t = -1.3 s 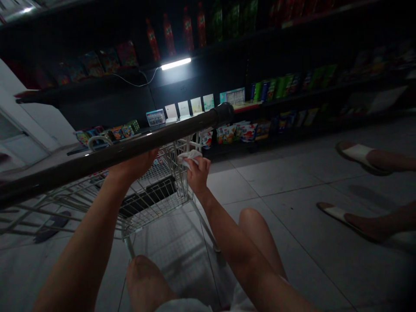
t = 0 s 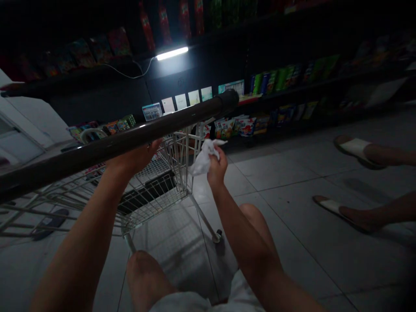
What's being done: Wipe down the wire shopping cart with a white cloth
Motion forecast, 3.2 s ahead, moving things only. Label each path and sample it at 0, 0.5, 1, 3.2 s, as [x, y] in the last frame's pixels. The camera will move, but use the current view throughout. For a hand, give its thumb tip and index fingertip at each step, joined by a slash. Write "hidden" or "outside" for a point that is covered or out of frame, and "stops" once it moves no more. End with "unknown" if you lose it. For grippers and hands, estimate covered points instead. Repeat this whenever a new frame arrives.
wire shopping cart: [144, 175] [140, 176] [135, 178] [149, 170]
white cloth: [205, 157] [195, 160] [210, 161] hidden
right hand: [208, 158]/[209, 150] [198, 149]/[196, 144] [216, 159]/[222, 148] unknown

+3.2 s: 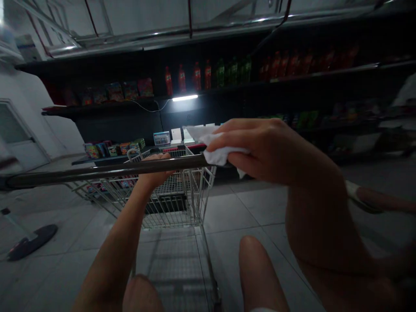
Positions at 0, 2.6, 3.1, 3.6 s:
white cloth: hidden hidden [189, 232] [196, 243]
left hand: [178, 166]/[170, 164] [163, 207]/[143, 185] [188, 234]/[185, 229] [185, 240]/[184, 233]

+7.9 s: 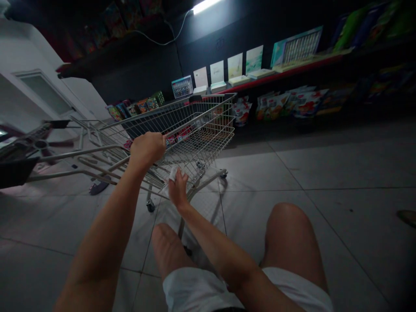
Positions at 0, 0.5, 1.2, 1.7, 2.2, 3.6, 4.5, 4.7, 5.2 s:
wire shopping cart: [169, 143] [169, 146] [176, 146] [174, 145] [171, 149] [167, 151] [178, 148] [179, 146] [181, 146]
white cloth: [174, 175] [170, 186] [181, 181] [171, 171] [190, 142] [180, 175] [203, 187] [206, 171] [215, 184]
left hand: [165, 137]/[159, 143] [166, 136]/[161, 147] [162, 142]/[163, 149] [161, 127]/[161, 146] [167, 137]/[160, 152] [151, 152]/[151, 157] [188, 146]/[180, 138] [201, 142]/[188, 135] [202, 145]/[188, 136]
right hand: [168, 179]/[171, 163] [171, 192]/[166, 178] [184, 182]/[174, 175] [173, 172]/[165, 171] [192, 145]/[187, 142] [181, 179]/[174, 176] [209, 193]/[200, 188] [209, 177]/[200, 170] [219, 190]/[211, 183]

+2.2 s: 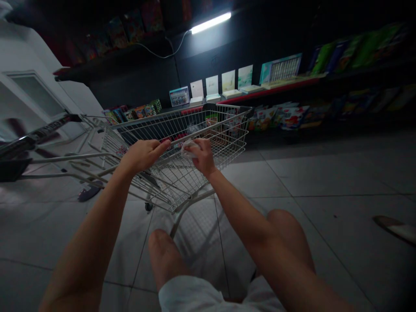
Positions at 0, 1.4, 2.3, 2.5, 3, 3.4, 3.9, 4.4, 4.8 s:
wire shopping cart: [172, 154] [168, 156] [179, 154] [179, 152] [181, 152] [182, 151] [182, 151] [179, 150] [174, 154]
white cloth: [189, 149] [178, 181] [200, 194] [204, 177] [212, 191] [209, 161] [217, 174] [213, 166] [202, 139]
left hand: [170, 143]/[160, 157] [152, 157]/[152, 162] [189, 152]/[180, 145] [201, 149]/[187, 142] [202, 152]/[187, 143] [200, 150]/[186, 143] [199, 151]/[185, 142] [189, 143]/[181, 145] [186, 147]/[178, 149]
right hand: [191, 152]/[186, 148] [180, 185]/[172, 182] [206, 199]/[197, 195] [206, 184]/[198, 176] [215, 197]/[207, 190] [210, 167]/[204, 160] [219, 179]/[212, 170] [212, 172]/[206, 166] [205, 146]/[195, 140]

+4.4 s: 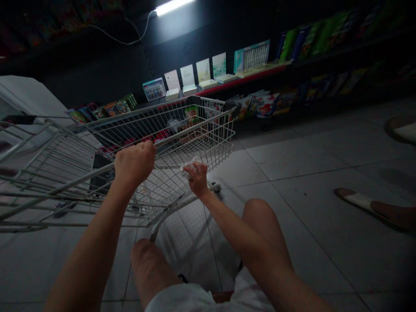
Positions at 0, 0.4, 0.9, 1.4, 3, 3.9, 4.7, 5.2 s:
wire shopping cart: [144, 158] [138, 163] [136, 163] [136, 159] [142, 162] [132, 169] stops
white cloth: [190, 167] [169, 142] [185, 161] [196, 187] [207, 137] [218, 190] [209, 181] [215, 179]
left hand: [153, 148]/[148, 151] [151, 153]/[144, 155] [150, 150]/[143, 158] [176, 141]/[168, 144] [171, 147]/[160, 150] [154, 159]/[144, 161] [150, 164]/[142, 162] [210, 143]/[200, 144]
right hand: [190, 174]/[182, 168] [174, 149]/[161, 144] [184, 172]/[173, 170] [202, 191]/[193, 184] [206, 145]/[210, 133] [219, 190]/[220, 184] [209, 188]/[204, 180] [221, 170]/[222, 168]

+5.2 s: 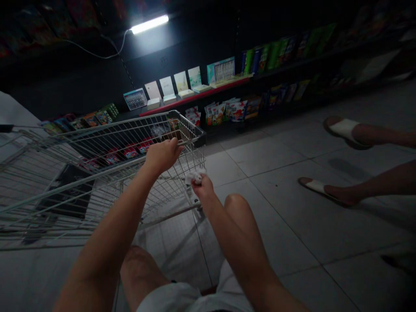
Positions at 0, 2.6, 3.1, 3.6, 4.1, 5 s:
wire shopping cart: [112, 175] [102, 186] [98, 187] [90, 190] [86, 191] [107, 180]
white cloth: [194, 179] [203, 202] [185, 181] [182, 175] [174, 190] [180, 206]
left hand: [181, 147]/[174, 148] [179, 165]/[172, 165] [175, 166]/[170, 169] [173, 176]/[168, 177] [160, 198]/[153, 203] [165, 189]/[154, 199]
right hand: [198, 170]/[199, 168] [203, 204]/[201, 199] [184, 183]/[180, 178] [188, 183]/[177, 182] [184, 193]/[166, 197] [183, 211]/[178, 205]

